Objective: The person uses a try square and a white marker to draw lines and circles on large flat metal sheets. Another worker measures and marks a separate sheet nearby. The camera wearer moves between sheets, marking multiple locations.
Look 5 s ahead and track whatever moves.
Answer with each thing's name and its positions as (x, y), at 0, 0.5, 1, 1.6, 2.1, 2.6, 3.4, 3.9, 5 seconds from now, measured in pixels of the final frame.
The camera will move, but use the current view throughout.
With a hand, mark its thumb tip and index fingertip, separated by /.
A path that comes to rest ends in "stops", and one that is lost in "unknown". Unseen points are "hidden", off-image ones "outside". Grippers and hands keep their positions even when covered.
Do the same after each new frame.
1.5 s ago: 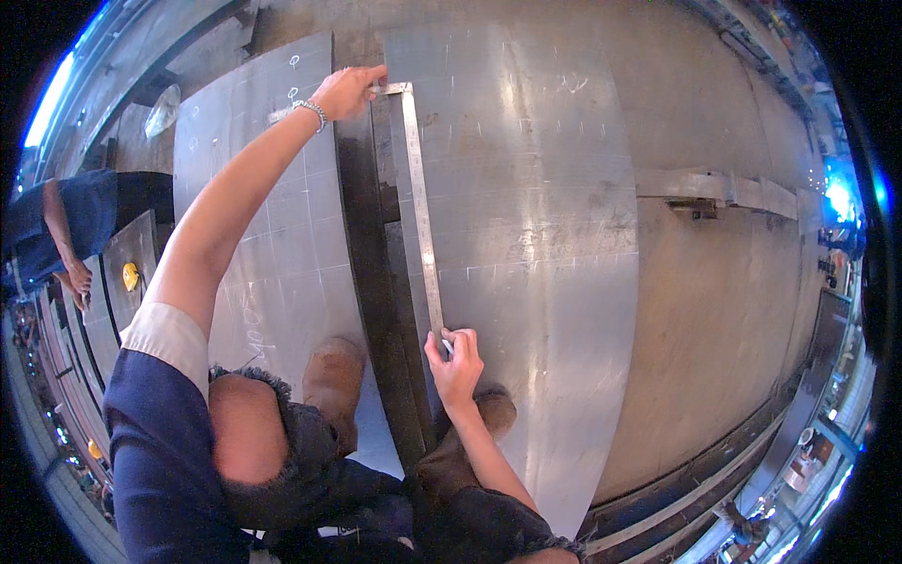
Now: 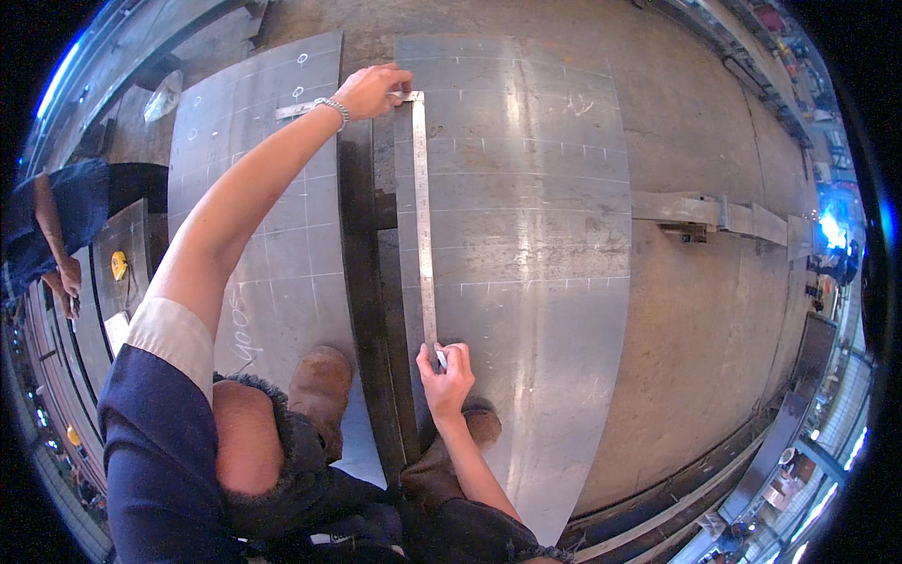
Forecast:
metal L-shaped try square: (423, 209) (423, 209) (423, 209) (426, 211) (433, 179) (371, 162) stops
white marker: (441, 360) (441, 359) (440, 358) (442, 358) (449, 352) hidden hidden (322, 200) (339, 324)
left hand: (396, 100)/(404, 89) (397, 99)/(404, 89) (398, 98)/(402, 88) (402, 99)/(405, 96) (412, 94)/(423, 66) (143, 22)/(143, 19) (222, 431)/(229, 436) (230, 421)/(239, 425) (230, 425)/(237, 428)
right hand: (425, 347)/(440, 355) (425, 348)/(439, 355) (427, 346)/(440, 354) (428, 348)/(441, 353) (433, 345)/(449, 344) (552, 277)/(564, 278) (447, 99)/(464, 79) (322, 239)/(327, 220) (336, 343)/(340, 322)

